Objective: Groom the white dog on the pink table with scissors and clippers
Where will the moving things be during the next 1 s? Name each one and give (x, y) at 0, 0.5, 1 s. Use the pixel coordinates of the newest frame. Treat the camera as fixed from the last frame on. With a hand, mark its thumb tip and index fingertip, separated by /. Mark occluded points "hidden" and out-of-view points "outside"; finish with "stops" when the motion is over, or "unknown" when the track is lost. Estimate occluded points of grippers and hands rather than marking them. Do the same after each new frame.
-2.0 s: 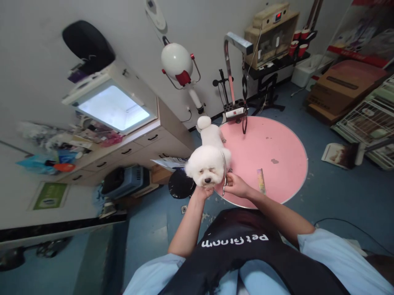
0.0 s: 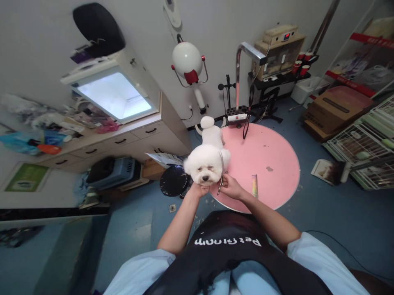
right hand: (216, 189)/(218, 182) (223, 186)/(223, 180) (226, 184)/(224, 180)

